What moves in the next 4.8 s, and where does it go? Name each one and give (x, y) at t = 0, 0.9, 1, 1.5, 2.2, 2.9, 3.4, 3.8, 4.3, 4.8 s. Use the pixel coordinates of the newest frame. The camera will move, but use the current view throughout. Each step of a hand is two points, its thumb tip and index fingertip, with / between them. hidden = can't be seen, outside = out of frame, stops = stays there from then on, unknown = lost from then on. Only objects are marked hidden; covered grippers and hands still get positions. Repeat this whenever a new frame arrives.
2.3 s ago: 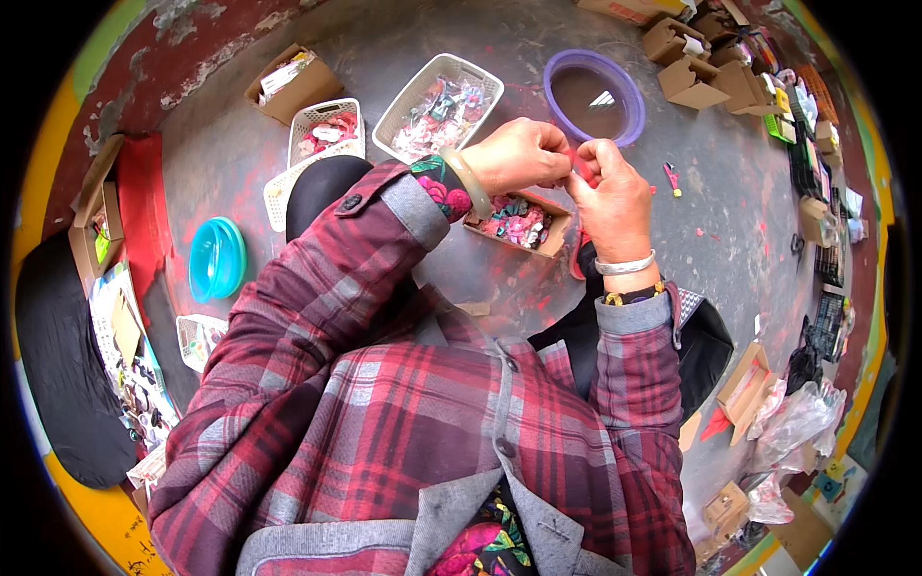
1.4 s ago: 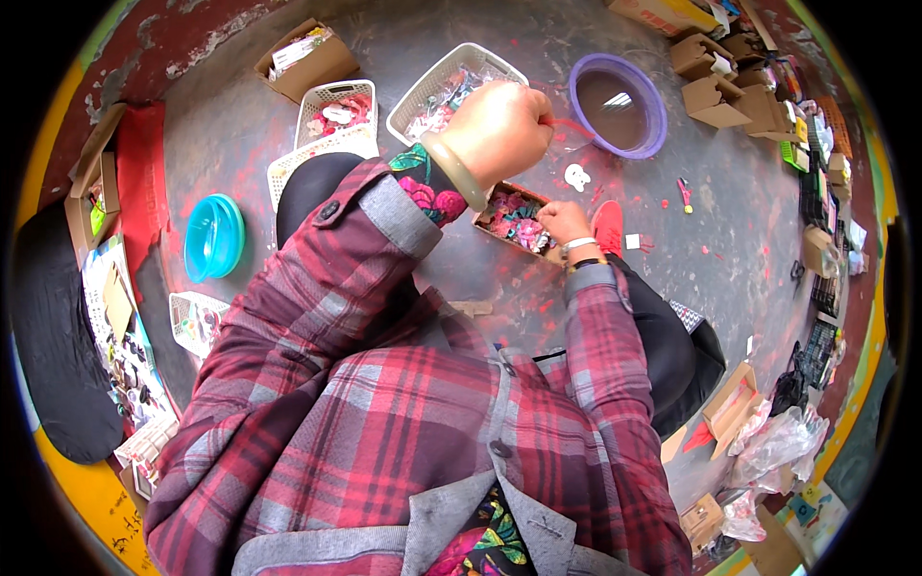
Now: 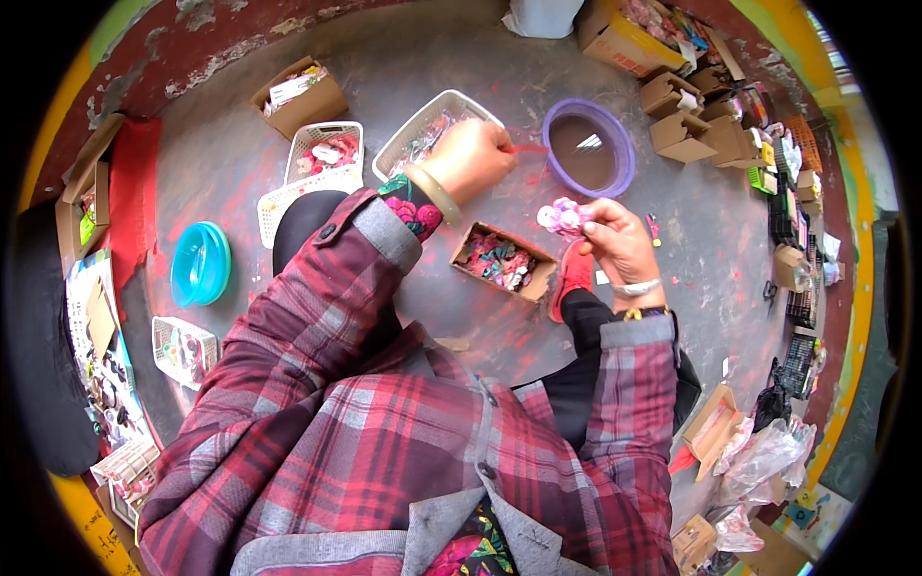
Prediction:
clear plastic bag with red seal strip: (529, 154) (568, 188) (568, 188) (558, 213) (557, 224) (569, 219) (571, 219) (570, 229) (564, 188) (565, 214)
pink flower hair accessory: (566, 217) (573, 199) (574, 198) (565, 219) (556, 227) (568, 222) (568, 223) (561, 237) (554, 211) (556, 242)
left hand: (513, 164)/(505, 157) (551, 193)/(547, 185) (551, 192)/(547, 184) (541, 208)/(543, 200) (550, 217)/(550, 214) (565, 208)/(565, 208) (574, 205)/(573, 202) (578, 212)/(574, 210) (562, 155)/(573, 171) (566, 172)/(569, 188)
right hand: (585, 227)/(583, 217) (592, 223)/(589, 206) (592, 223)/(590, 207) (588, 222)/(583, 210) (573, 220)/(574, 193) (572, 221)/(572, 203) (572, 220)/(576, 200) (569, 223)/(573, 205) (611, 189)/(595, 191) (579, 199)/(572, 203)

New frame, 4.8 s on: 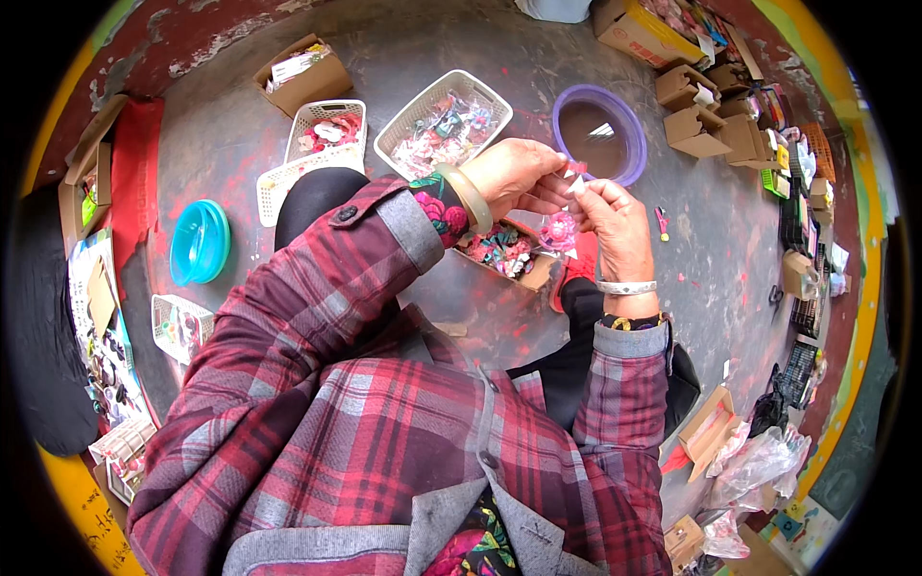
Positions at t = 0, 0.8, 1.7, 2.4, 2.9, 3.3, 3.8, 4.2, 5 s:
clear plastic bag with red seal strip: (568, 202) (596, 164) (602, 164) (594, 164) (590, 169) (578, 149) (602, 161) (600, 182) (591, 142)
pink flower hair accessory: (558, 230) (581, 190) (590, 184) (586, 193) (585, 194) (575, 175) (601, 186) (603, 193) (584, 166)
left hand: (571, 157)/(573, 174) (579, 202)/(576, 191) (585, 177)/(584, 172) (581, 169)/(584, 171) (577, 171)/(582, 172) (565, 149)/(572, 154) (541, 114)/(552, 125) (539, 128)/(550, 136) (579, 147)/(586, 150)
right hand: (584, 186)/(577, 190) (604, 182)/(599, 182) (612, 184)/(609, 181) (608, 183)/(607, 177) (607, 180)/(610, 178) (590, 185)/(584, 180) (607, 200)/(606, 204) (607, 195)/(605, 200) (595, 187)/(592, 179)

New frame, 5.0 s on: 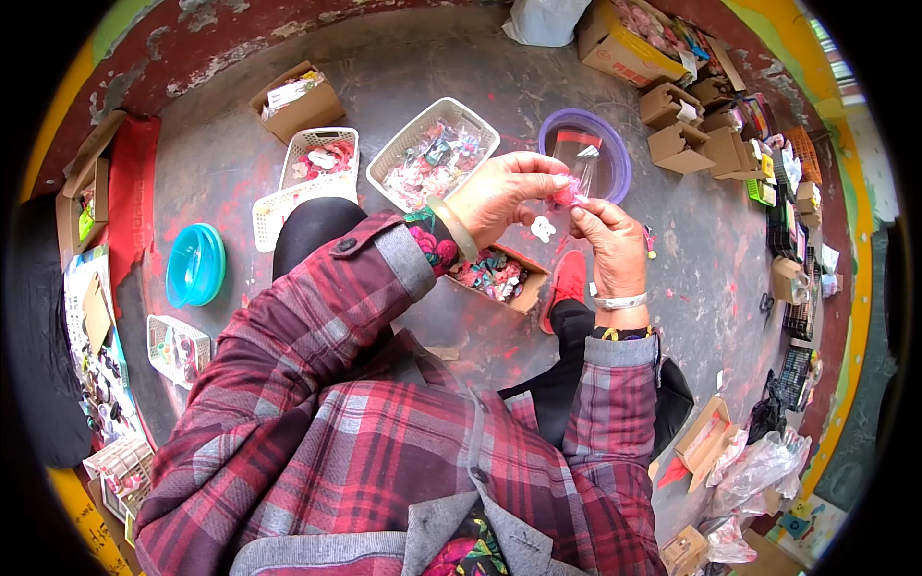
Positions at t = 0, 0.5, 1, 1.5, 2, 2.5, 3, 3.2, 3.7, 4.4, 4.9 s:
clear plastic bag with red seal strip: (572, 168) (571, 190) (568, 193) (563, 202) (553, 221) (552, 225) (544, 221) (539, 219) (528, 198) (531, 198) (535, 205)
pink flower hair accessory: (566, 192) (558, 213) (559, 215) (552, 219) (546, 234) (542, 231) (540, 229) (533, 226) (523, 206) (526, 206) (532, 214)
left hand: (561, 175)/(567, 176) (560, 189)/(562, 197) (547, 178)/(555, 186) (546, 180)/(557, 188) (560, 206)/(564, 206) (559, 217)/(563, 213) (553, 201)/(560, 205) (544, 190)/(553, 196) (529, 170)/(537, 175) (531, 171)/(540, 173) (537, 176)/(547, 181)
right hand: (577, 212)/(574, 204) (587, 199)/(583, 195) (592, 205)/(587, 203) (587, 208)/(585, 205) (572, 212)/(574, 203) (571, 212)/(575, 211) (609, 205)/(609, 201) (630, 203)/(629, 200) (584, 228)/(583, 227) (549, 276)/(544, 271) (588, 240)/(585, 237)

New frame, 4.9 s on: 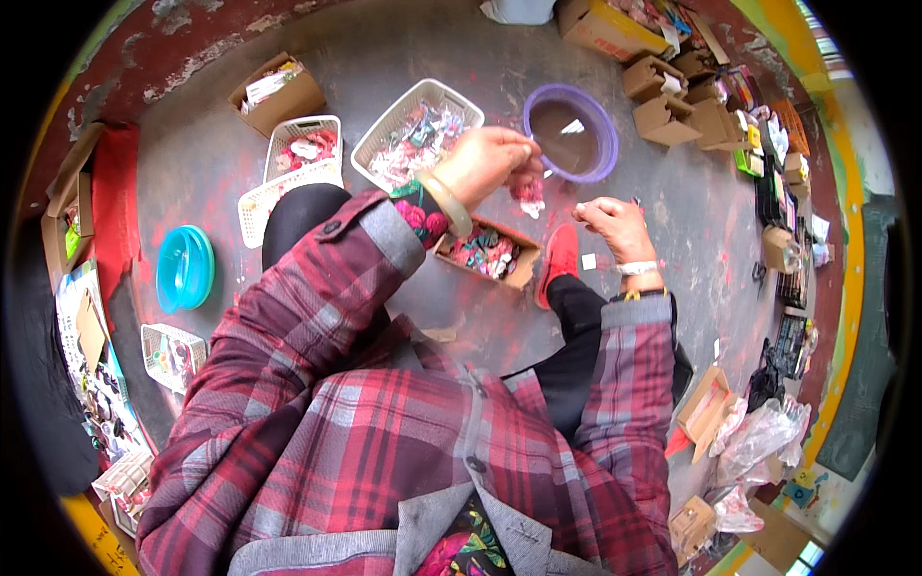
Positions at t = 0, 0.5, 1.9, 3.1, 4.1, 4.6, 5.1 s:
clear plastic bag with red seal strip: (529, 179) (547, 187) (551, 187) (441, 82) hidden hidden hidden
pink flower hair accessory: (526, 187) (541, 200) (547, 197) (433, 95) hidden hidden hidden
left hand: (529, 149)/(539, 154) (544, 158)/(552, 162) (553, 168)/(558, 161) (436, 63)/(439, 56) (350, 166)/(351, 167) (253, 234)/(257, 234) (304, 210)/(304, 201)
right hand: (582, 212)/(578, 209) (570, 178)/(569, 173) (577, 179)/(574, 172) (627, 170)/(621, 172) (562, 171)/(560, 178) (549, 175)/(548, 184) (534, 173)/(533, 181)

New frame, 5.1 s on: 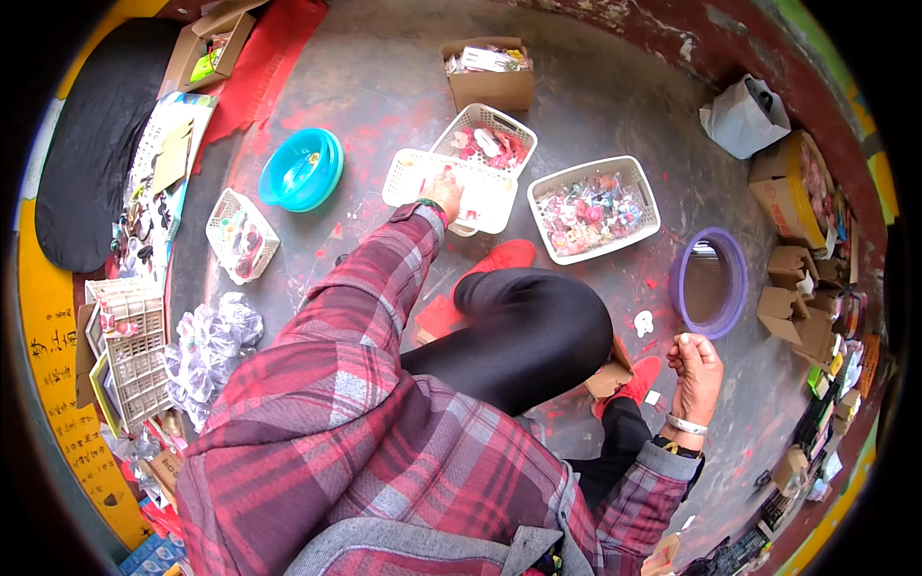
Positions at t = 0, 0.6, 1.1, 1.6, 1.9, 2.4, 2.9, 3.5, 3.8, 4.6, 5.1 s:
clear plastic bag with red seal strip: hidden hidden (470, 186) (659, 263) (690, 356) (708, 353) (707, 337) (694, 317) (692, 316) (743, 393) (743, 380)
left hand: (454, 200)/(458, 191) (450, 201)/(453, 196) (471, 176)/(471, 175) (658, 230)/(653, 229) (705, 318)/(697, 326) (700, 359)/(691, 346) (647, 219)/(646, 226) (440, 180)/(443, 180) (511, 157)/(512, 159) (738, 377)/(757, 381) (720, 362)/(748, 372)
right hand: (686, 334)/(680, 339) (678, 334)/(673, 337) (672, 335)/(665, 338) (676, 355)/(708, 328) (696, 373)/(716, 357) (717, 359)/(710, 358) (723, 352)/(708, 346) (705, 336)/(693, 326) (702, 336)/(692, 325) (761, 403)/(764, 388) (742, 383)/(736, 371)

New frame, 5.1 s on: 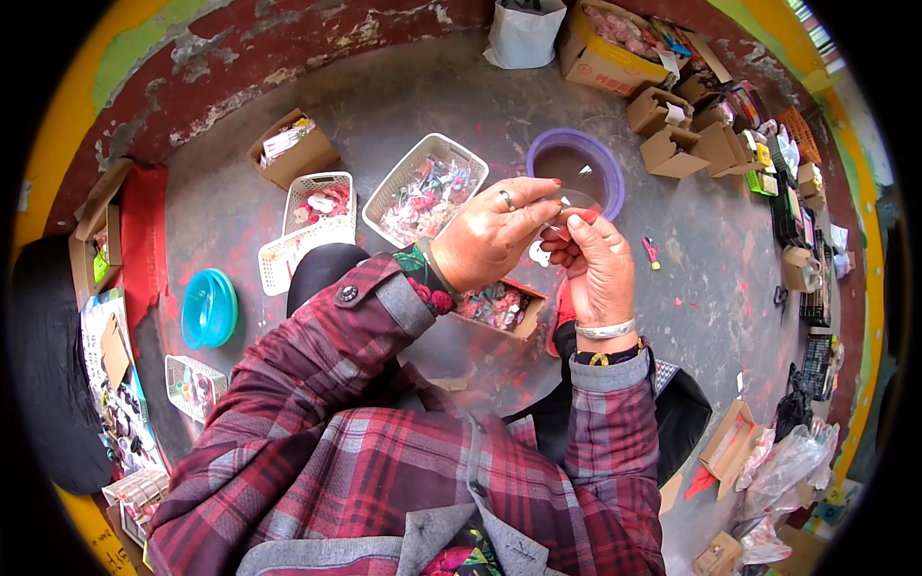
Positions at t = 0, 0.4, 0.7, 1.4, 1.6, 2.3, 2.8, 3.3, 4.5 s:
clear plastic bag with red seal strip: (573, 216) (574, 218) (565, 228) (549, 227) (543, 222) (530, 223) (507, 207) (507, 213) (506, 197)
left hand: (534, 220)/(560, 204) (544, 237)/(565, 205) (547, 230)/(558, 210) (542, 228)/(540, 237) (534, 228)/(532, 233) (521, 222)/(525, 211) (487, 211)/(481, 204) (483, 216)/(480, 215) (488, 205)/(482, 203)
right hand: (577, 219)/(564, 215) (576, 222)/(568, 218) (588, 218)/(584, 213) (555, 239)/(548, 234) (547, 236)/(541, 232) (544, 228)/(545, 222) (496, 289)/(495, 285) (485, 315)/(494, 312) (565, 268)/(567, 251)

